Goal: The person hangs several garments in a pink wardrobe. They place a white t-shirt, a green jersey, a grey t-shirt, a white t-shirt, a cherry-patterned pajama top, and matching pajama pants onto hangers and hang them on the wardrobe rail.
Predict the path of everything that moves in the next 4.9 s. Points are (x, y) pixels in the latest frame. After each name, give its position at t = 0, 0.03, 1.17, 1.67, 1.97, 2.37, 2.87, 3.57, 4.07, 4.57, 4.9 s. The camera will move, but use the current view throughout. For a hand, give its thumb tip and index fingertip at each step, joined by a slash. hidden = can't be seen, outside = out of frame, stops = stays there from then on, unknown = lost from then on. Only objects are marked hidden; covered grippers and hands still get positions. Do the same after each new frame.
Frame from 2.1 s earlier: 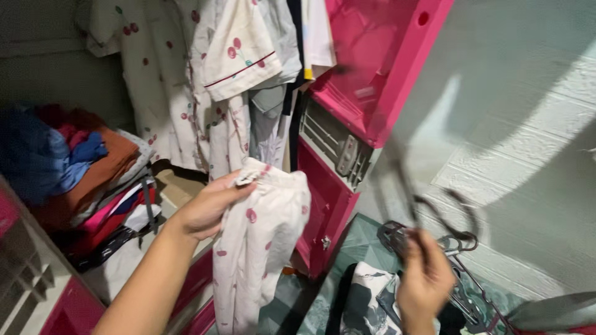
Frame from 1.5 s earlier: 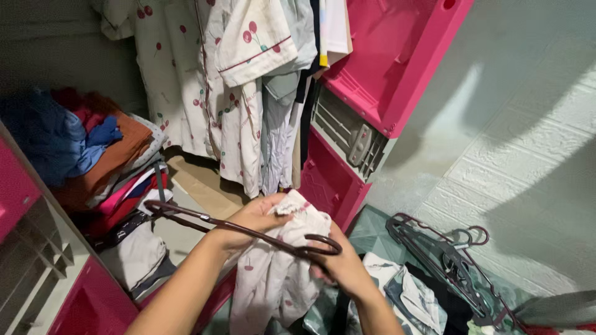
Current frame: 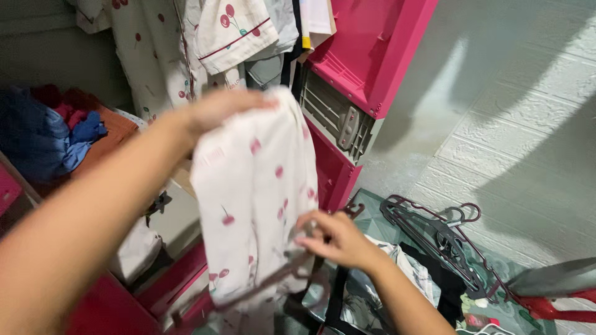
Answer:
cherry-patterned pajama pants: (256, 195) (251, 191) (288, 195) (282, 177) (291, 160) (266, 157) (249, 148) (240, 162) (267, 197) (238, 165) (219, 126)
dark brown plastic hanger: (284, 270) (284, 275) (290, 42) (281, 22) (288, 7) outside (274, 3) (240, 35) (249, 48) outside outside
left hand: (270, 105)/(276, 117) (266, 91)/(273, 104) (261, 224)/(265, 235) (270, 233)/(276, 248) (267, 228)/(273, 242) (218, 191)/(219, 201) (165, 49)/(153, 42) (322, 150)/(316, 137) (213, 37)/(216, 38) outside outside
right hand: (302, 239)/(298, 228) (301, 246)/(297, 238) (340, 25)/(347, 32) outside unknown

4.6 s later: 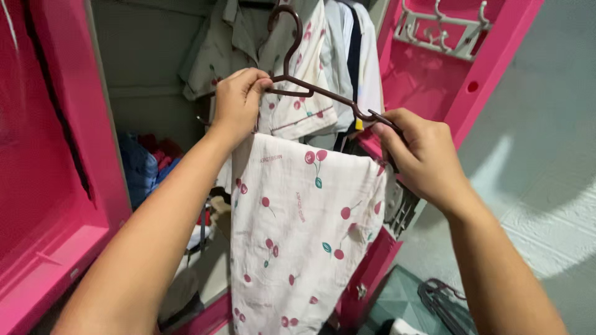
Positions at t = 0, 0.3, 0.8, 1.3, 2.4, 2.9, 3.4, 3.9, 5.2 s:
cherry-patterned pajama pants: (298, 228) (292, 197) (263, 149) (242, 117) (293, 219) stops
dark brown plastic hanger: (293, 90) (289, 57) (253, 2) outside outside outside hidden hidden hidden
grey and white leaf-print garment: (405, 329) (405, 329) (405, 329) (405, 329) (405, 329) (405, 329) (405, 329) (405, 329) outside
left hand: (266, 81)/(266, 82) (268, 74)/(257, 41) (238, 52)/(219, 4) (216, 51)/outside (227, 74)/(220, 18) (279, 172)/(278, 125) (335, 237)/(337, 191) (383, 300)/(391, 254) outside
right hand: (379, 128)/(380, 122) (366, 96)/(367, 93) (309, 32)/(312, 32) outside (272, 59)/(280, 23) (327, 193)/(337, 153) (373, 263)/(387, 225) outside/(444, 309) outside

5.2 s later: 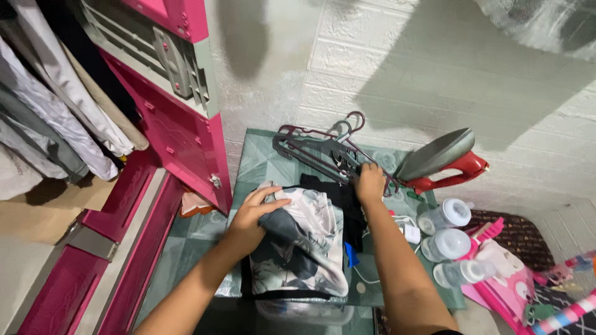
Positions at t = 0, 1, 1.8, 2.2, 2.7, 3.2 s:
black plastic hanger: (328, 156) (335, 163) (359, 182) (371, 185) (340, 173) (172, 110)
grey and white leaf-print garment: (300, 242) (295, 259) (281, 265) (287, 249) (282, 233) outside
left hand: (263, 224)/(289, 201) (249, 213)/(264, 202) (245, 231)/(259, 225) (342, 253)/(336, 224) (273, 193)/(268, 183) (121, 233)/(141, 211)
right hand: (356, 178)/(363, 169) (349, 214)/(354, 208) (366, 227)/(369, 226) (379, 236)/(380, 233) (358, 225)/(356, 218) (223, 216)/(217, 205)

